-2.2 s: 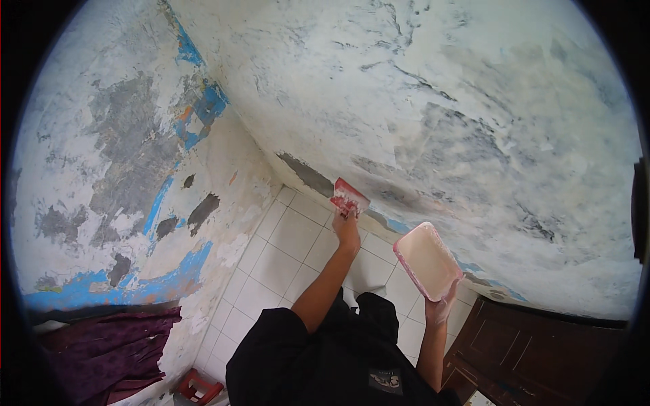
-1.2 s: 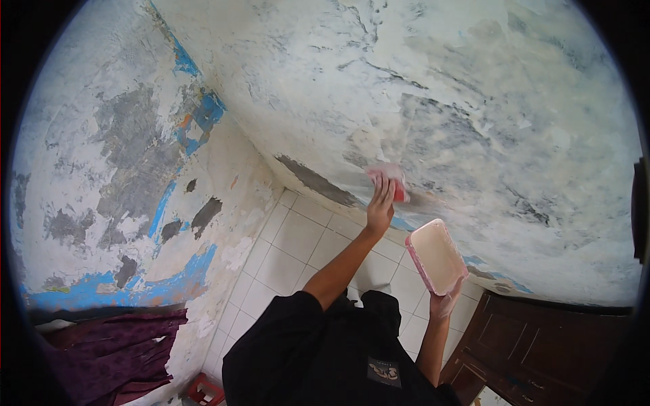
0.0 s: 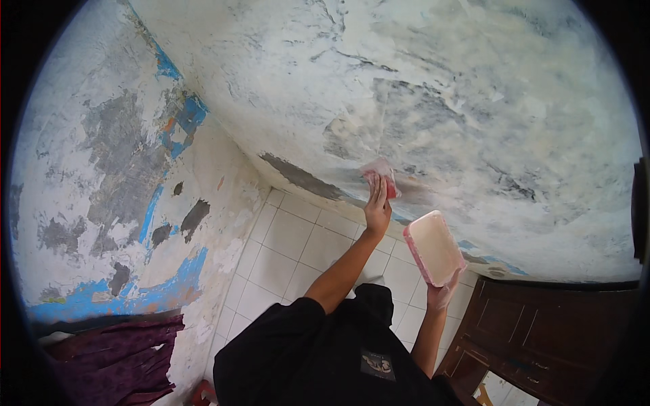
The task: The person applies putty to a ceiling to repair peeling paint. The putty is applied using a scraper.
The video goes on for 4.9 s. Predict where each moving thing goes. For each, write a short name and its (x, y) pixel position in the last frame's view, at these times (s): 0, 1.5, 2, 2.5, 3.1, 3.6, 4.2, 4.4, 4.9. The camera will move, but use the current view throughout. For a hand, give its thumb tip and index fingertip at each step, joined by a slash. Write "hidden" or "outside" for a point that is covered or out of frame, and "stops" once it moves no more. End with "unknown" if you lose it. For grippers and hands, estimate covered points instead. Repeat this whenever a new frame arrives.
red putty scraper: (381, 178) (349, 180) (375, 150) (364, 130) (342, 149) (356, 127) (361, 166) (324, 136) (390, 184)
pink plastic putty tray: (435, 249) (443, 246) (441, 238) (424, 238) (420, 230) (416, 228) (416, 231) (416, 228) (398, 237)
left hand: (383, 197)/(383, 177) (362, 190)/(354, 178) (397, 165)/(391, 155) (377, 157)/(366, 130) (358, 158)/(350, 148) (375, 154)/(371, 146) (364, 183)/(359, 157) (340, 149)/(337, 136) (377, 201)/(382, 184)
right hand: (463, 267)/(454, 250) (470, 267)/(461, 250) (470, 255)/(460, 239) (456, 249)/(445, 235) (452, 244)/(442, 231) (448, 243)/(437, 230) (449, 244)/(439, 231) (449, 242)/(439, 230) (428, 241)/(416, 227)

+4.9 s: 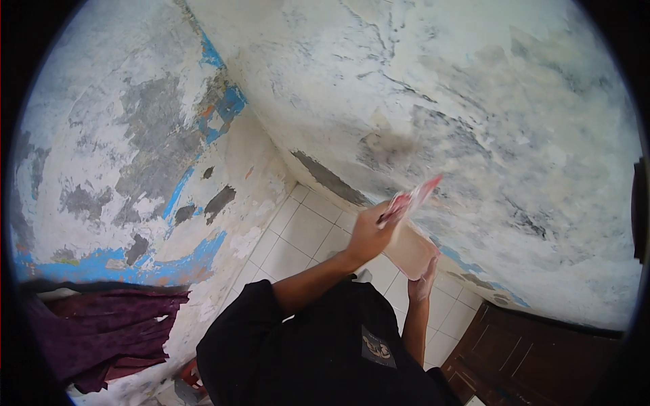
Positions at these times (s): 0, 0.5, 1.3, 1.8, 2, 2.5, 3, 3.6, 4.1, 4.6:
red putty scraper: (410, 201) (384, 230) (389, 240) (377, 253) (379, 251) (383, 217) (384, 235) (341, 202) (358, 188) (373, 190)
pink plastic putty tray: (410, 250) (386, 247) (379, 236) (376, 236) (372, 236) (380, 235) (388, 229) (387, 230) (427, 244) (429, 249)
left hand: (396, 215)/(403, 200) (374, 234)/(381, 230) (380, 249)/(394, 241) (367, 253)/(375, 255) (370, 246)/(379, 244) (375, 221)/(385, 216) (364, 239)/(386, 237) (334, 212)/(336, 201) (360, 188)/(360, 184) (378, 199)/(374, 189)
right hand: (438, 258)/(429, 243) (418, 243)/(403, 232) (422, 238)/(407, 229) (419, 237)/(406, 227) (416, 235)/(402, 225) (422, 234)/(407, 223) (428, 233)/(412, 220) (424, 234)/(412, 223) (459, 259)/(450, 245) (461, 263)/(451, 250)

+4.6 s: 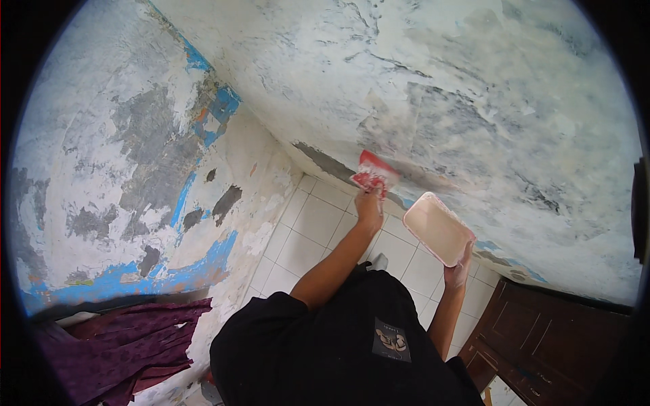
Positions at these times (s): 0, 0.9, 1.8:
red putty scraper: (375, 175) (354, 167) (369, 164)
left hand: (381, 183)/(375, 173) (362, 174)/(356, 165) (378, 170)/(374, 163)

